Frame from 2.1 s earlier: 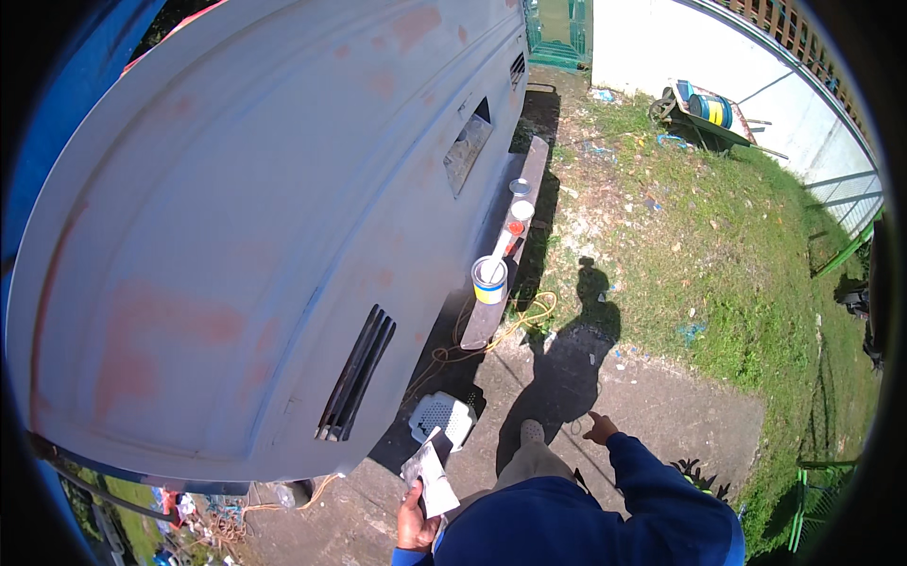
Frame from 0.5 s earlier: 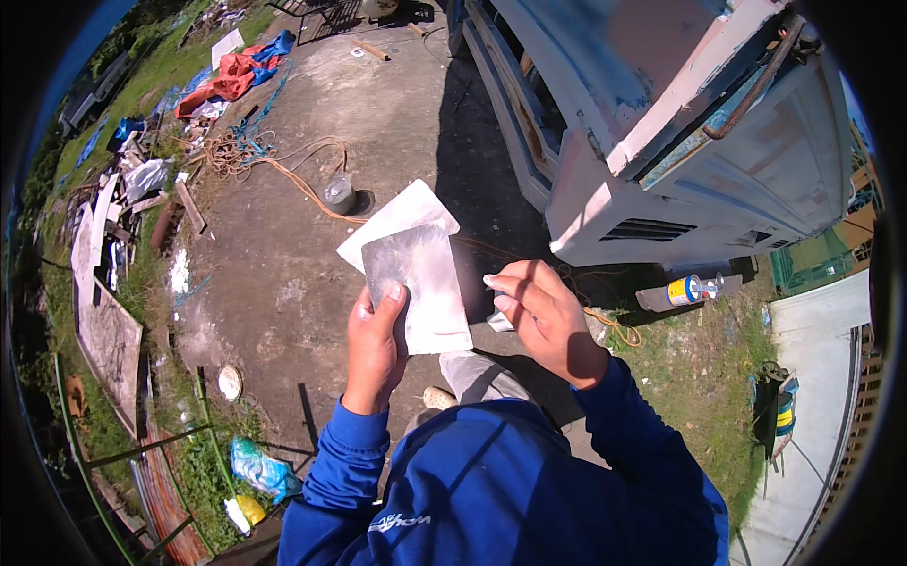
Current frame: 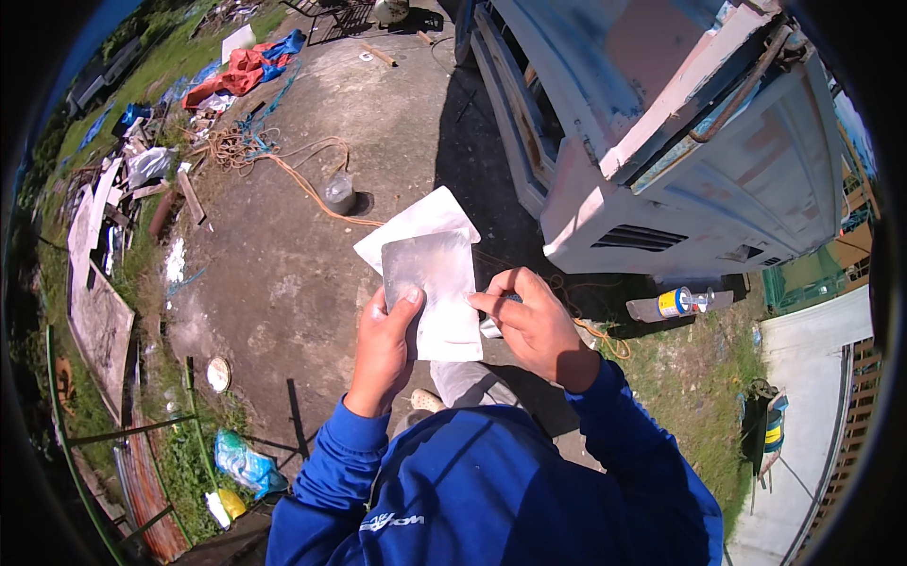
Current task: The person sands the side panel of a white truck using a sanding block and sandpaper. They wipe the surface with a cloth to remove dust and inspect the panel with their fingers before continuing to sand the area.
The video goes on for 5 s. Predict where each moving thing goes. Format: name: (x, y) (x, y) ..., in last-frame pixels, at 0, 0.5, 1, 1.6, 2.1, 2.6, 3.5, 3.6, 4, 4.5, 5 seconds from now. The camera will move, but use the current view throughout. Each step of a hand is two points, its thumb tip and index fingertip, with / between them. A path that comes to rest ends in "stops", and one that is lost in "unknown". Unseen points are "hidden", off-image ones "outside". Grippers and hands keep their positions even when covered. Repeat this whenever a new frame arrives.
flat metal putty spreader: (432, 296) (479, 275) (540, 304) (572, 308) (564, 317) (563, 321) (568, 315) (575, 307) (596, 297) (602, 297) (582, 298)
flat metal putty spreader: (418, 224) (485, 215) (531, 275) (556, 285) (549, 294) (547, 298) (550, 282) (556, 271) (568, 262) (572, 261) (565, 260)
left hand: (415, 291)/(419, 276) (461, 270)/(465, 256) (531, 299)/(525, 287) (571, 316)/(545, 311) (553, 329)/(518, 329) (553, 328)/(516, 330) (561, 320)/(541, 316) (564, 313)/(555, 300) (588, 305)/(576, 287) (594, 305)/(582, 288) (573, 303)/(563, 289)
right hand: (500, 318)/(474, 301) (660, 299)/(651, 275) (816, 146)/(817, 116) (811, 106)/(806, 82) (816, 118)/(813, 95) (813, 108)/(808, 84) (818, 150)/(812, 118) (788, 183)/(780, 152) (667, 294)/(653, 289) (661, 293)/(645, 294) (743, 235)/(732, 202)

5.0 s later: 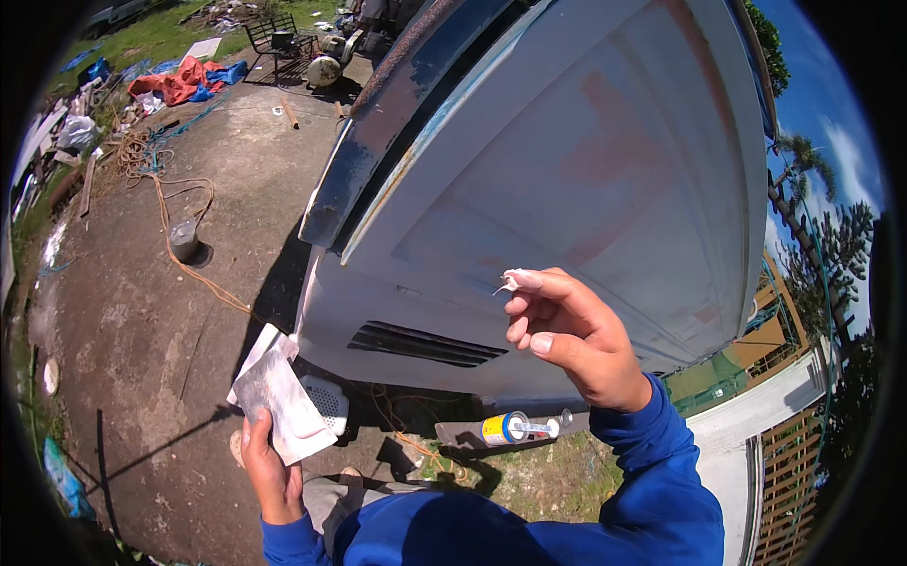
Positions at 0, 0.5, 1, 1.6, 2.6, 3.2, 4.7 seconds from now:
flat metal putty spreader: (283, 408) (325, 413) (261, 432) (270, 436) (267, 443) (272, 424) (280, 421)
flat metal putty spreader: (266, 351) (313, 366) (249, 395) (257, 394) (244, 378) (227, 369) (270, 369)
left hand: (262, 410)/(264, 389) (312, 423)/(304, 399) (285, 436)/(276, 419) (278, 440)/(271, 424) (244, 449)/(242, 426) (247, 430)/(251, 401) (257, 430)/(260, 415)
right hand: (536, 343)/(509, 277) (738, 158)/(712, 79) (735, 131)/(707, 65) (749, 123)/(707, 63) (714, 247)/(707, 185) (385, 448)/(340, 462) (752, 207)/(734, 163)

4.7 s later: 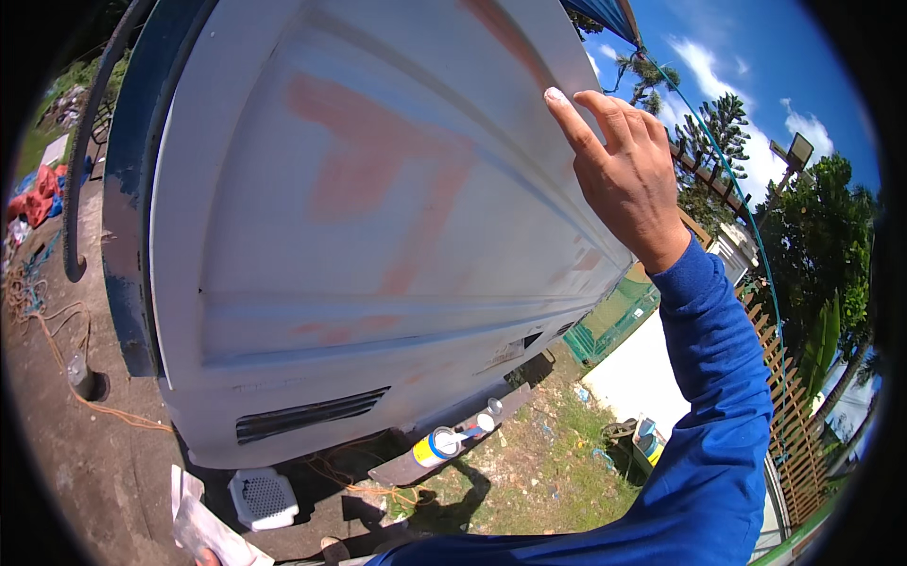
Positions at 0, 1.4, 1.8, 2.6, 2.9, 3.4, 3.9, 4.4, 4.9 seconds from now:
flat metal putty spreader: (221, 538) (217, 534) (211, 540) (196, 539) (187, 549) outside hidden hidden hidden
flat metal putty spreader: (186, 492) (192, 489) (186, 492) (175, 494) (164, 499) (133, 521) hidden hidden hidden
left hand: (207, 554)/(203, 538) (201, 549)/(204, 534) (194, 549)/(196, 533) (172, 544)/(171, 525) (170, 553)/(165, 532) outside/(160, 565) unknown
right hand: (594, 140)/(551, 98) (606, 149)/(563, 102) (594, 144)/(550, 93) (598, 176)/(576, 143) (586, 168)/(557, 132) (522, 339)/(519, 282) (482, 222)/(524, 167) (537, 169)/(556, 154) (469, 107)/(508, 110)

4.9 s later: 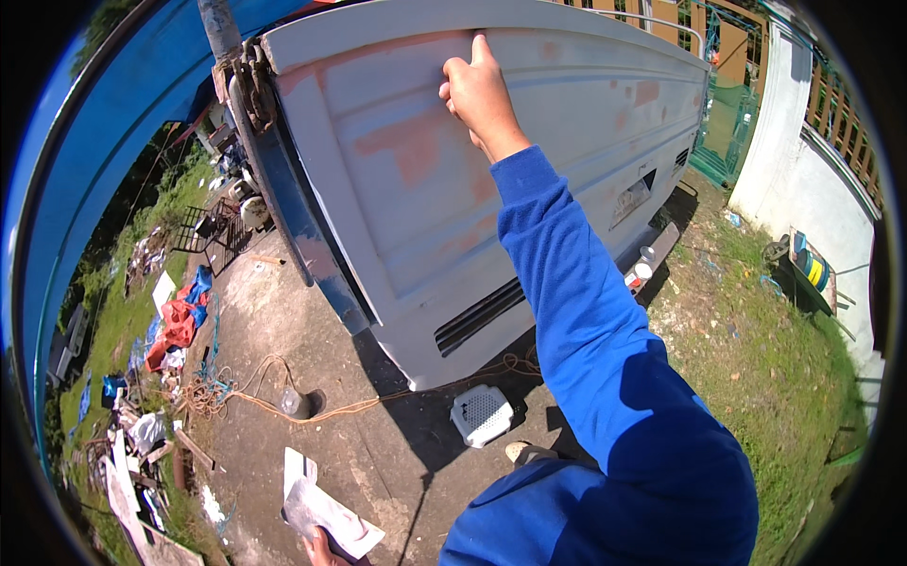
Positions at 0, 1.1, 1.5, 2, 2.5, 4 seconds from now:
flat metal putty spreader: (332, 519) (334, 554) (309, 527) (308, 535) (275, 480) (232, 409)
flat metal putty spreader: (299, 471) (298, 513) (260, 503) (260, 510) (243, 442) (231, 357)
left hand: (339, 546)/(317, 532) (325, 565)/(320, 555) (299, 543)/(294, 527) (296, 547)/(292, 529) (256, 490)/(256, 476) (210, 418)/(217, 409)
right hand: (450, 72)/(481, 43) (287, 130)/(320, 60) (341, 472)/(290, 473) (360, 529)/(319, 533) (325, 463)/(287, 450) (279, 123)/(294, 91)

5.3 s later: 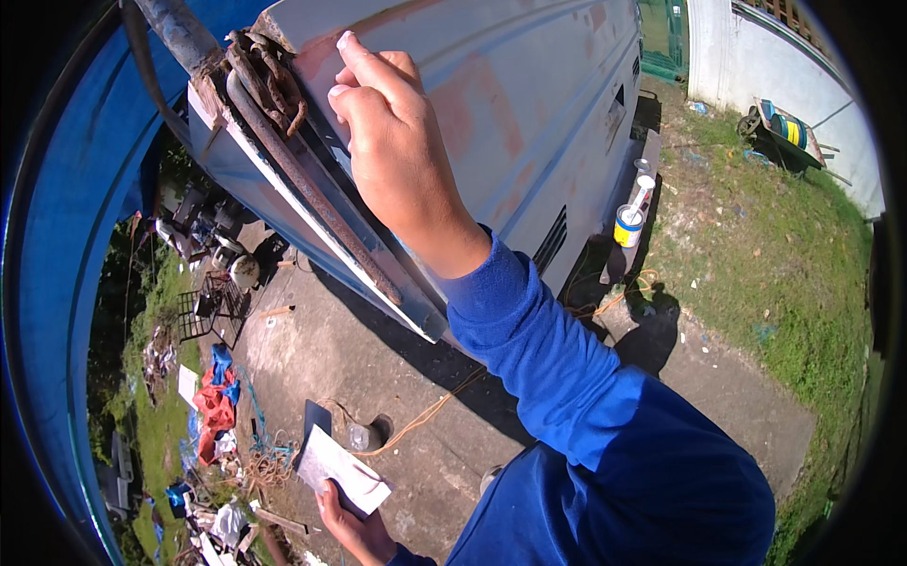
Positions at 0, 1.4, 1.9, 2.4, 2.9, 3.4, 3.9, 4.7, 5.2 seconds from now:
flat metal putty spreader: (343, 473) (330, 490) (335, 485) (342, 477) (336, 481) (339, 478) (340, 481) (348, 472) (348, 462)
left hand: (324, 492)/(324, 482) (350, 508)/(324, 497) (349, 503)/(326, 496) (321, 497)/(320, 482) (363, 507)/(326, 491) (343, 498)/(323, 482) (321, 500)/(319, 486) (327, 493)/(329, 483) (326, 482)/(327, 470)
right hand: (341, 101)/(334, 63) (362, 90)/(353, 59) (347, 81)/(344, 55) (379, 90)/(353, 74) (398, 95)/(370, 87) (398, 105)/(369, 101) (368, 102)/(357, 52) (374, 90)/(349, 64) (406, 89)/(364, 74)

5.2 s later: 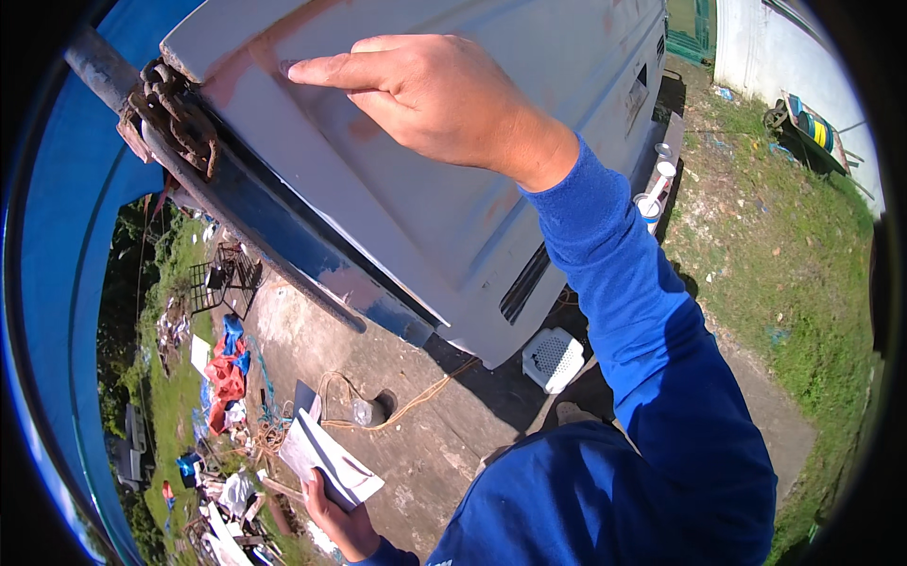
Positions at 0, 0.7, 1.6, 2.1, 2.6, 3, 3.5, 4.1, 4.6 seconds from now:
flat metal putty spreader: (330, 460) (377, 471) (447, 522) (403, 513) (384, 515) (404, 518) (393, 515) (368, 540) (328, 446)
flat metal putty spreader: (306, 402) (372, 401) (507, 470) (463, 526) (423, 543) (440, 510) (433, 543) (446, 484) (314, 402)
left hand: (308, 479)/(310, 467) (358, 479)/(364, 455) (422, 528)/(427, 508) (385, 522)/(385, 502) (372, 526)/(373, 511) (383, 524)/(385, 510) (381, 524)/(383, 509) (355, 550)/(356, 538) (315, 449)/(323, 438)
right hand: (353, 85)/(302, 74) (445, 468)/(393, 455) (531, 483)/(520, 466) (462, 552)/(442, 546) (437, 557)/(404, 559) (448, 529)/(436, 502) (448, 560)/(413, 557) (452, 497)/(441, 477) (320, 396)/(318, 400)

